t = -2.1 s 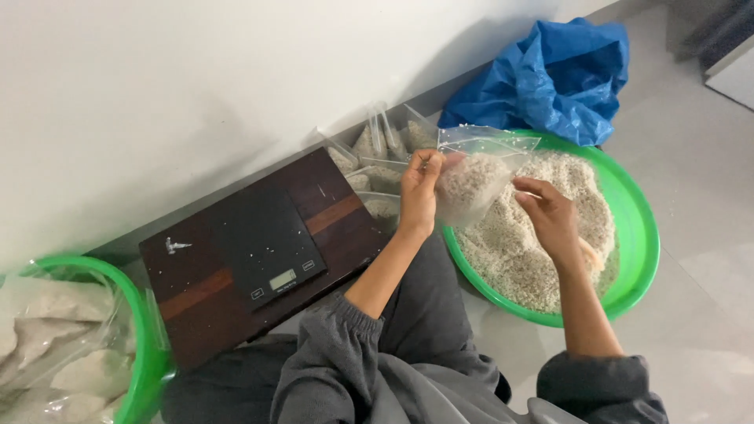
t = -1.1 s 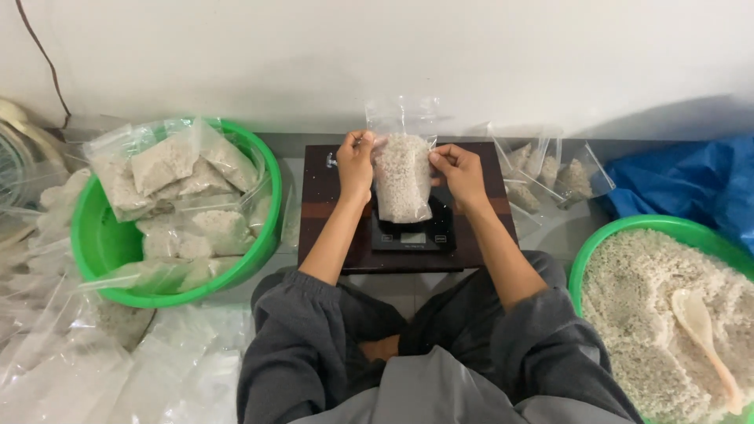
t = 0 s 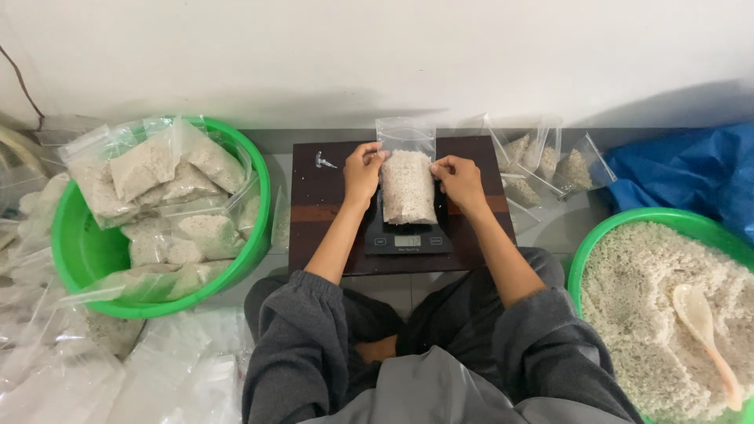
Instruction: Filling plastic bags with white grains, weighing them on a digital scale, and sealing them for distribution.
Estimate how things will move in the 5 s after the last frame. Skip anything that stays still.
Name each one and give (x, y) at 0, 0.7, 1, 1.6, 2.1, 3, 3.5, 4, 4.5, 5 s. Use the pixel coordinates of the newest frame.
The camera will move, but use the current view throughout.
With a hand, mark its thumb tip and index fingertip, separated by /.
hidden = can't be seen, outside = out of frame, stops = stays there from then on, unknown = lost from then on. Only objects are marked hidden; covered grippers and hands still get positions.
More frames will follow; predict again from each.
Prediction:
clear zip bag of white grains: (408, 178) (405, 177) (405, 177) (405, 177) (405, 177) (404, 176) (415, 173) (545, 178) (639, 242) (632, 248)
left hand: (381, 153)/(380, 146) (345, 170)/(342, 151) (329, 194)/(326, 178) (326, 193)/(323, 177) (327, 195)/(323, 179) (380, 160)/(379, 162) (386, 160)/(388, 159) (513, 175)/(519, 174) (610, 218)/(617, 222) (602, 222)/(609, 225)
right hand: (436, 170)/(433, 168) (462, 163)/(461, 161) (480, 178)/(478, 166) (476, 181)/(475, 167) (476, 183)/(475, 168) (434, 165)/(437, 171) (442, 166)/(441, 168) (569, 189)/(570, 188) (665, 261)/(668, 259) (697, 352)/(701, 348)

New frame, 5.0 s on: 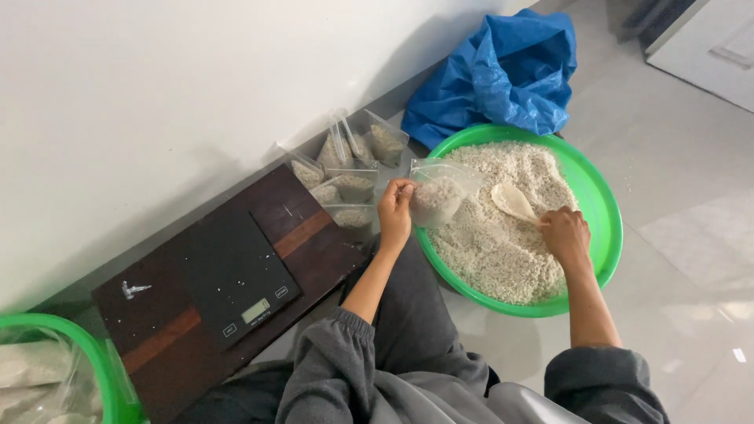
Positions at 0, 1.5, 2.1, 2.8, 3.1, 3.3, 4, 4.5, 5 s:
clear zip bag of white grains: (439, 194) (453, 195) (452, 195) (454, 193) (436, 185) (387, 181) (205, 244) (212, 249) (220, 250)
cream plastic rice paddle: (525, 211) (495, 168) (497, 161) (534, 192) (501, 207) stops
left hand: (410, 187)/(416, 186) (428, 187)/(431, 187) (429, 188)/(432, 189) (426, 187)/(429, 186) (401, 176)/(408, 173) (348, 182)/(353, 178) (150, 249)/(159, 245) (164, 252)/(166, 245) (179, 252)/(180, 248)
right hand: (541, 229)/(543, 224) (525, 167)/(514, 160) (530, 152)/(527, 151) (554, 201)/(553, 198) (460, 192)/(462, 187) (416, 178)/(416, 181) (221, 210)/(219, 218) (223, 215)/(223, 224) (230, 221)/(238, 228)

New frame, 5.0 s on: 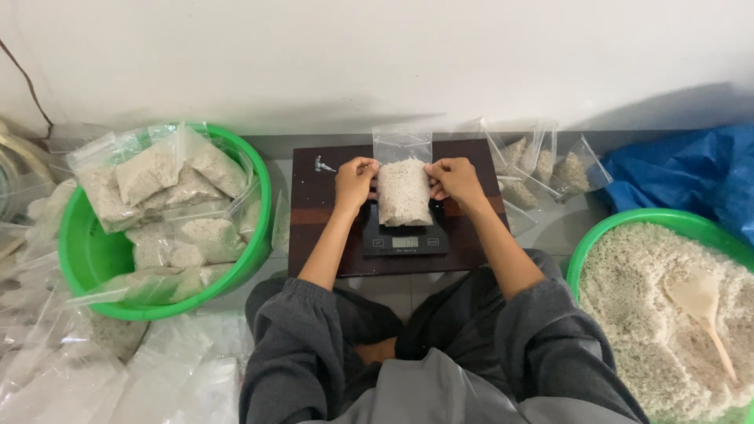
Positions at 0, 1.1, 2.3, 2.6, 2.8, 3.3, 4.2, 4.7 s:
clear zip bag of white grains: (403, 185) (403, 182) (405, 182) (405, 179) (405, 185) (381, 203) (325, 227) (309, 235)
left hand: (376, 167)/(377, 164) (320, 176)/(321, 163) (375, 142)/(366, 136) (371, 139)/(368, 129) (368, 147)/(366, 132) (374, 195)/(360, 162) (295, 214)/(306, 185) (275, 219)/(291, 190)
right hand: (429, 168)/(428, 176) (482, 161)/(472, 157) (431, 146)/(434, 150) (434, 138)/(434, 138) (442, 138)/(438, 142) (414, 173)/(409, 180) (364, 188)/(333, 193) (342, 189)/(312, 201)

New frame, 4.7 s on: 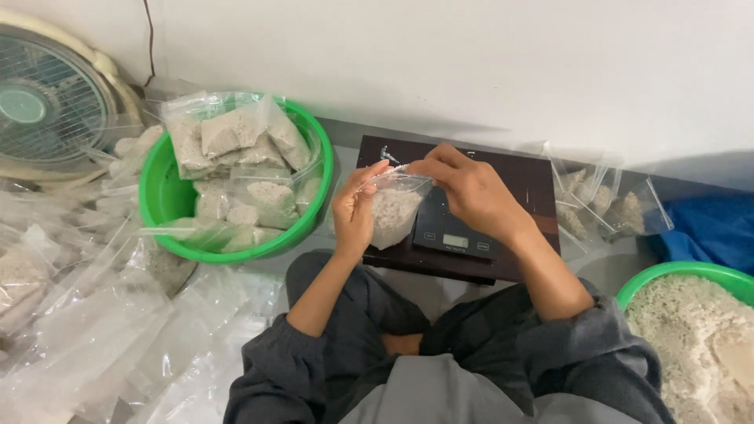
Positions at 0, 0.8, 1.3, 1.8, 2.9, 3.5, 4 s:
clear zip bag of white grains: (395, 206) (368, 210) (364, 214) (363, 217) (365, 216) (362, 218) (358, 220)
left hand: (371, 185)/(387, 163) (343, 192)/(357, 165) (340, 202)/(348, 166) (372, 213)/(349, 164) (376, 209)/(361, 168) (369, 196)/(353, 173) (360, 202)/(347, 173)
right hand: (440, 168)/(411, 173) (393, 165)/(387, 162) (388, 174)/(383, 177) (357, 180)/(342, 185) (396, 189)/(393, 186) (382, 190)/(381, 189) (374, 195)/(373, 190)

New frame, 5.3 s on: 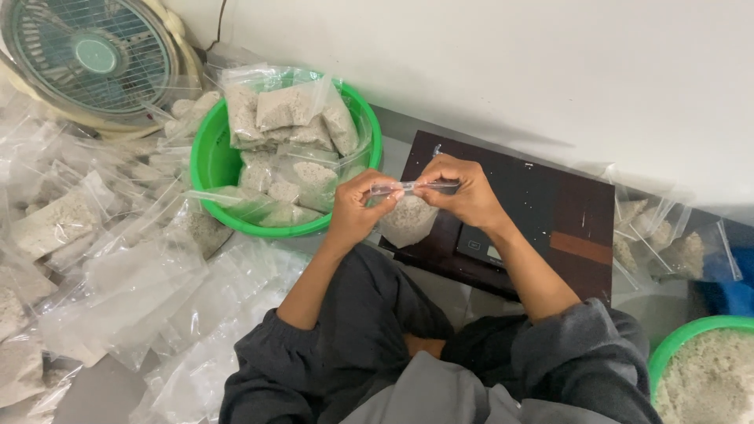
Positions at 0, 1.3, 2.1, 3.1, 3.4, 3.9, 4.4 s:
clear zip bag of white grains: (408, 214) (404, 207) (388, 205) (285, 158) (263, 156) (276, 162) (273, 163)
left hand: (402, 195)/(400, 187) (389, 189)/(387, 181) (361, 188)/(360, 183) (246, 139)/(247, 136) (220, 134)/(224, 132) (246, 141)/(244, 130) (259, 162)/(238, 125)
right hand: (418, 195)/(419, 191) (420, 186)/(423, 177) (402, 182)/(404, 175) (290, 141)/(293, 135) (270, 140)/(271, 136) (285, 147)/(290, 140) (283, 165)/(286, 128)

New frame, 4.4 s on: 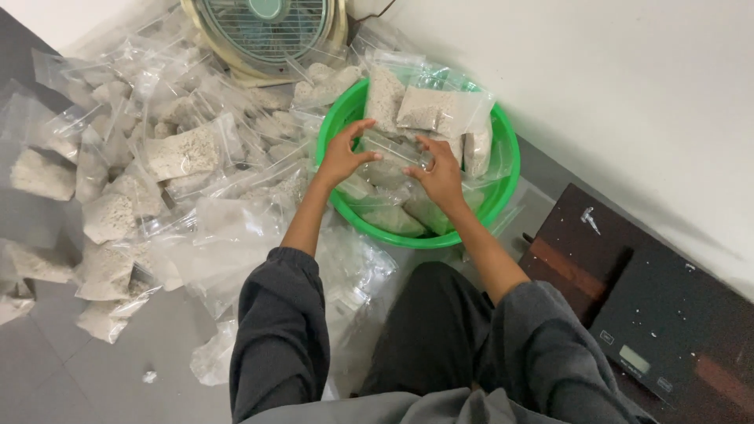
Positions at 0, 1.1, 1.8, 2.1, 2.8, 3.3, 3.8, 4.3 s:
empty clear zip bag: hidden (332, 292) (332, 292) (332, 281) (337, 272) (400, 244) (605, 277) outside
left hand: (380, 160)/(374, 120) (328, 297)/(319, 260) (322, 278)/(324, 263) (321, 272)/(314, 237) (336, 245)/(331, 240) (376, 234)/(375, 210) (564, 281)/(556, 227) outside
right hand: (403, 171)/(419, 137) (343, 285)/(347, 269) (354, 279)/(355, 265) (356, 282)/(354, 271) (354, 287)/(355, 270) (426, 245)/(428, 237) (616, 272)/(655, 250) outside

